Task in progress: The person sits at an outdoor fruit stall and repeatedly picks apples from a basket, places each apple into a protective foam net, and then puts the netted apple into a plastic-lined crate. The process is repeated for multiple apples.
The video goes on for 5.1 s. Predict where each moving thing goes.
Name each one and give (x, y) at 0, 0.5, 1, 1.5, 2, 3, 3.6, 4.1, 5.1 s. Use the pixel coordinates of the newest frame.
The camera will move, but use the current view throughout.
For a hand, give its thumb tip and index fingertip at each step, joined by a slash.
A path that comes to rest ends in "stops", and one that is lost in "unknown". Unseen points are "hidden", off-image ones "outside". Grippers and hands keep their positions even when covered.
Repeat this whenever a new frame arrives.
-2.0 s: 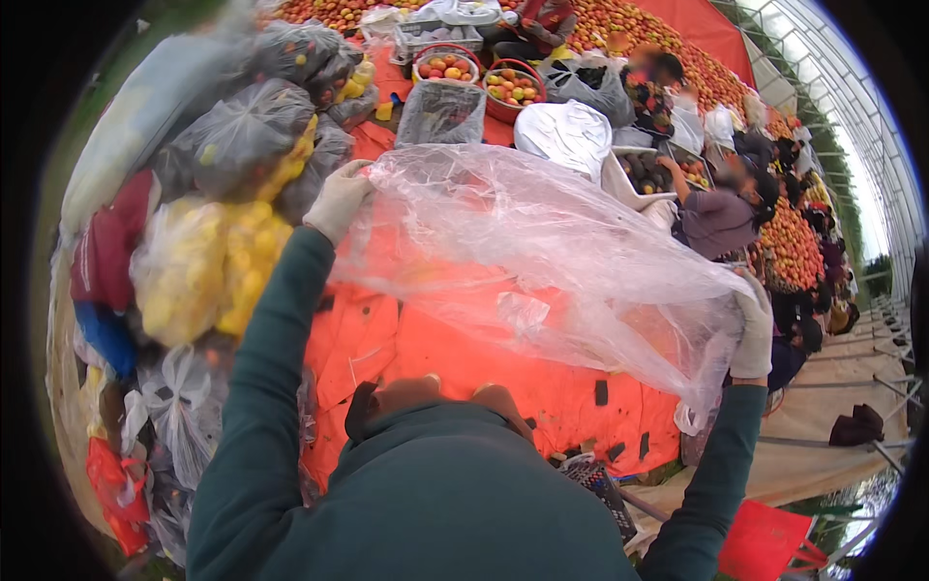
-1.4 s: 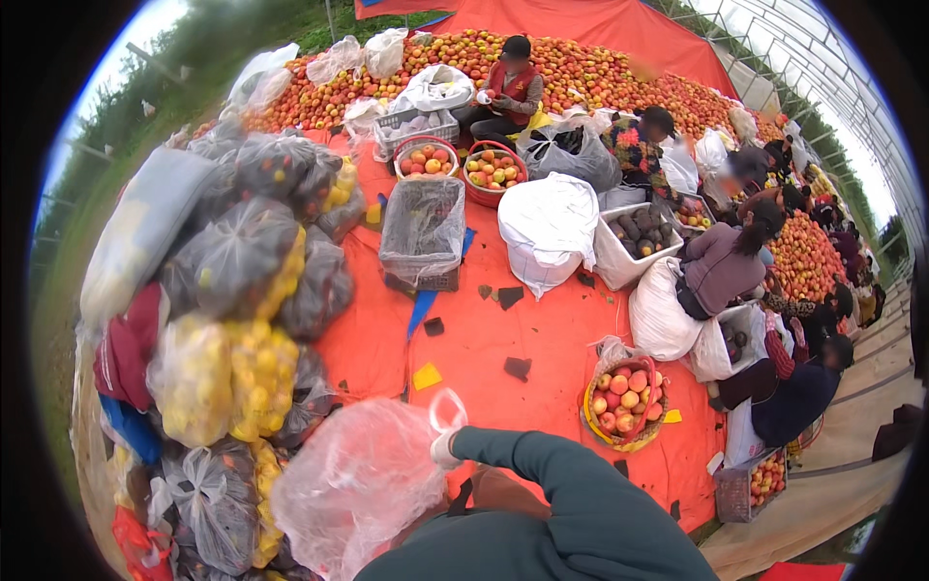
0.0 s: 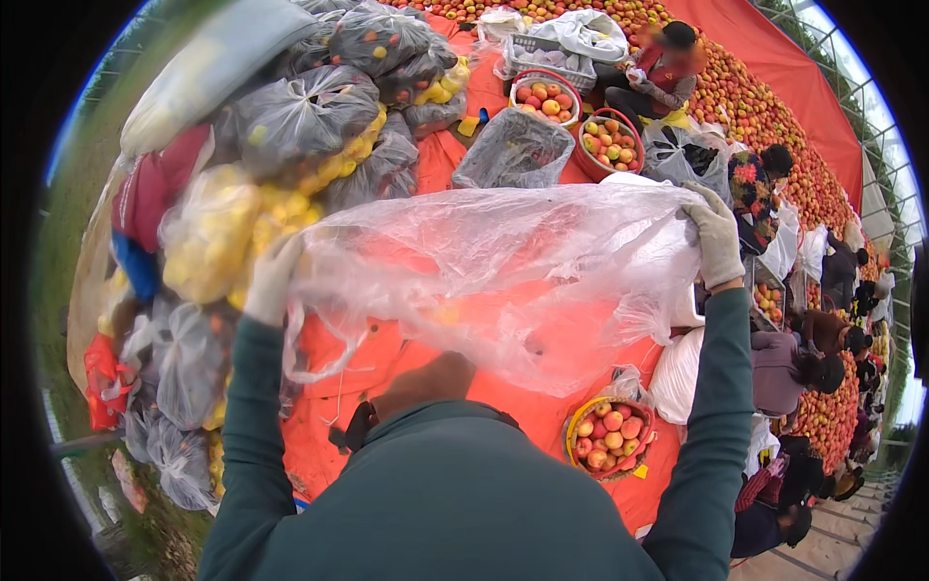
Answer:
large clear plastic liner bag: (493, 276) (569, 142) (591, 115) (551, 95) (533, 126) (538, 162) (525, 175) (509, 155) (520, 191)
left hand: (298, 243)/(304, 238) (414, 168)/(412, 175) (534, 183)/(531, 172) (509, 139)/(507, 145) (530, 168)/(524, 175) (530, 191)/(523, 198) (512, 195)/(507, 206) (443, 189)/(439, 195) (451, 194)/(444, 199)
right hand: (689, 203)/(683, 185) (697, 100)/(689, 88) (635, 51)/(627, 45) (581, 43)/(574, 40) (576, 88)/(571, 91) (590, 133)/(593, 137) (556, 145)/(554, 151) (512, 102)/(511, 105) (542, 101)/(541, 103)

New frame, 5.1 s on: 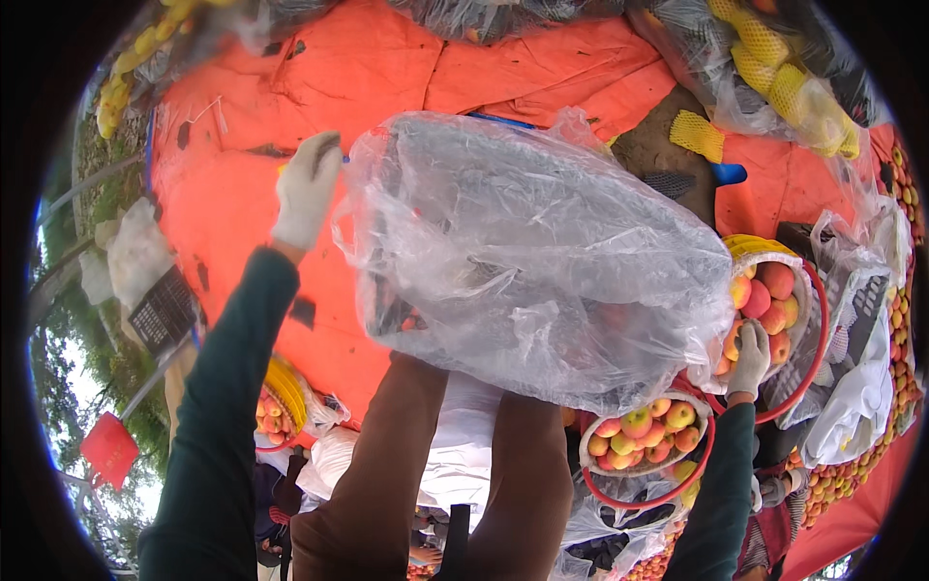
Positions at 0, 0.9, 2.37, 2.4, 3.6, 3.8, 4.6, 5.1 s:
left hand: (338, 151)/(338, 136) (353, 330)/(355, 319) (355, 115)/(363, 113) (344, 117)/(353, 112) (489, 191)/(482, 180) (525, 263)/(528, 239) (472, 209)/(470, 185) (483, 372)/(500, 338)
right hand: (749, 327)/(747, 319) (618, 422)/(624, 417) (652, 392)/(649, 383) (632, 399)/(628, 388) (600, 242)/(598, 238) (568, 258)/(564, 250) (593, 270)/(598, 261) (566, 402)/(571, 380)

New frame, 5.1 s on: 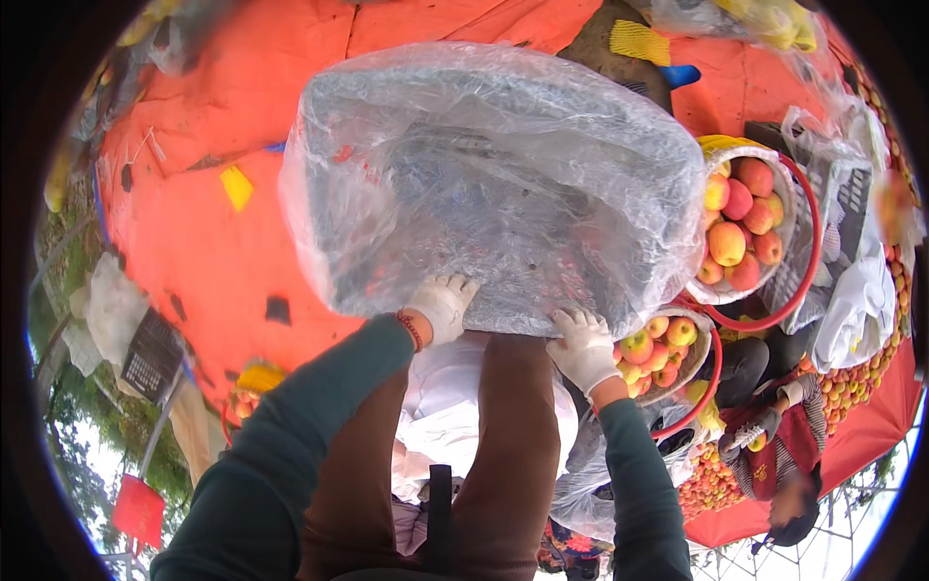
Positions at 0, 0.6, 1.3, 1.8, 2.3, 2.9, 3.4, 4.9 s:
large clear plastic liner bag: (491, 192) (508, 297) stops
left hand: (461, 322)/(473, 283) (448, 308)/(468, 279) (461, 344)/(483, 313) (453, 353)/(474, 327) (461, 362)/(480, 331) (466, 367)/(484, 336) (465, 375)/(485, 343) (482, 350)/(492, 333)
right hand: (557, 338)/(557, 313) (556, 320)/(550, 294) (567, 339)/(559, 322) (552, 355)/(546, 338) (552, 361)/(546, 342) (551, 373)/(543, 341) (551, 380)/(542, 342) (655, 473)/(662, 474)

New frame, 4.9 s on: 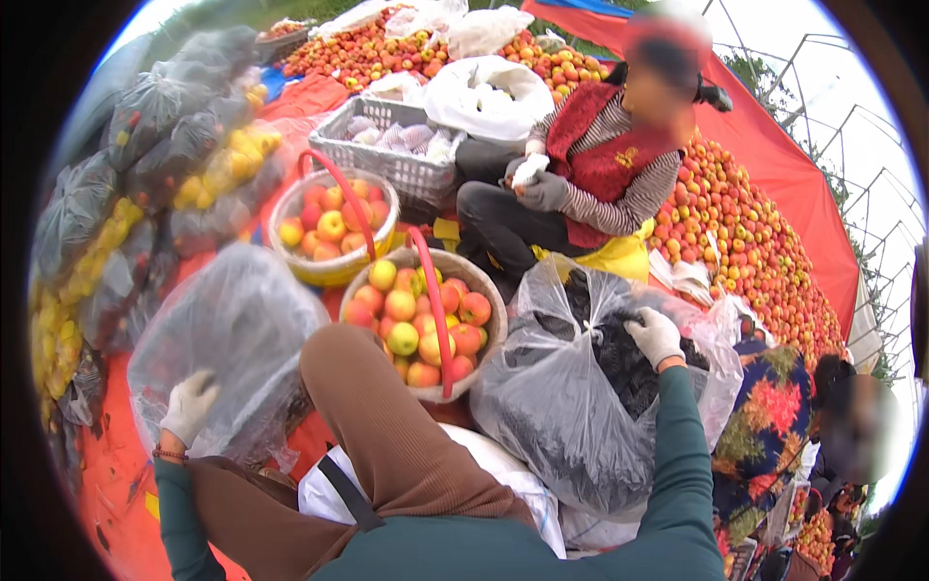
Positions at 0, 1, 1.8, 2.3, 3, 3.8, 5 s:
black foam net sleeve: hidden (185, 296) (200, 297) (199, 297) (200, 295) (225, 289) (230, 325)
left hand: (211, 390)/(209, 374) (151, 310)/(143, 292) (178, 314)/(180, 294) (167, 308)/(176, 285) (148, 309)/(162, 287) (187, 316)/(197, 305) (231, 364)/(241, 332)
right hand: (629, 326)/(637, 315) (199, 282)/(196, 269) (201, 276)/(197, 263) (210, 236)/(200, 240) (214, 253)/(191, 267) (227, 234)/(213, 247) (201, 296)/(201, 303)

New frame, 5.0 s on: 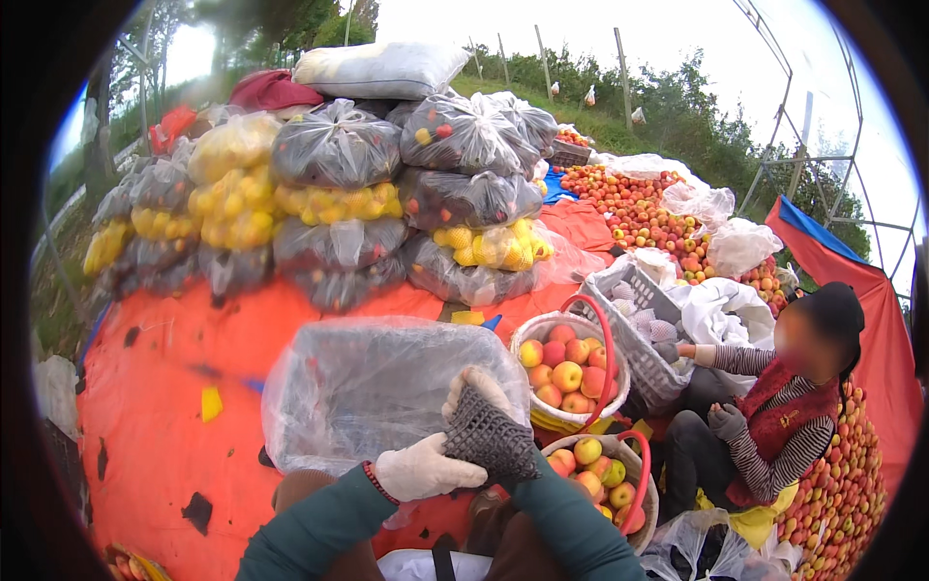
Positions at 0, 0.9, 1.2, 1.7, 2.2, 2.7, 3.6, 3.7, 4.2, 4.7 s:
black foam net sleeve: (491, 436) (449, 409) (404, 376) (420, 389) (455, 390) (430, 411) (452, 394) (452, 397) (414, 391) (418, 384)
red-yellow apple: hidden hidden hidden hidden hidden (455, 407) (411, 414) (411, 420) (408, 394) (418, 390)
left hand: (480, 475)/(499, 451) (428, 416)/(455, 370) (373, 395)/(406, 359) (362, 364)/(411, 352) (457, 392)/(473, 379) (457, 397)/(471, 380) (363, 392)/(407, 386) (363, 399)/(404, 390) (417, 386)/(405, 348) (414, 386)/(403, 347)
right hand: (471, 382)/(465, 387) (471, 396)/(449, 372) (414, 394)/(397, 387) (584, 394)/(584, 389) (590, 470)/(595, 463) (470, 399)/(458, 373) (449, 400)/(418, 379) (465, 382)/(430, 368) (448, 416)/(454, 412) (460, 401)/(468, 397)

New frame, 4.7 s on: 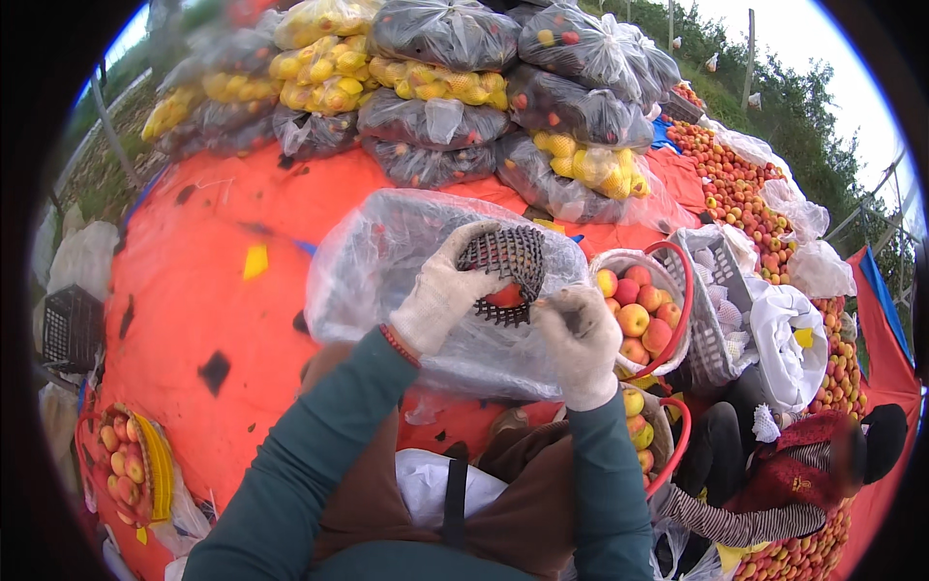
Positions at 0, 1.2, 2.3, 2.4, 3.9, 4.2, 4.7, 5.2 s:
black foam net sleeve: (504, 270) (417, 264) (395, 327) stops
red-yellow apple: (502, 277) (417, 266) (395, 327) stops
black foam net sleeve: hidden hidden hidden hidden (565, 295) (573, 303) (595, 332) (584, 355)
left hand: (498, 272)/(495, 226) (433, 247)/(428, 238) (477, 275)/(490, 271) (504, 286)/(520, 283) (553, 307)/(556, 297) (542, 298)/(551, 290) (564, 339)/(589, 322) (562, 343)/(599, 344)
right hand: (547, 302)/(557, 299) (607, 269)/(583, 262) (726, 478)/(723, 470) (738, 525)/(737, 519) (598, 282)/(587, 271) (619, 286)/(597, 275) (639, 294)/(627, 295) (614, 289)/(595, 282)

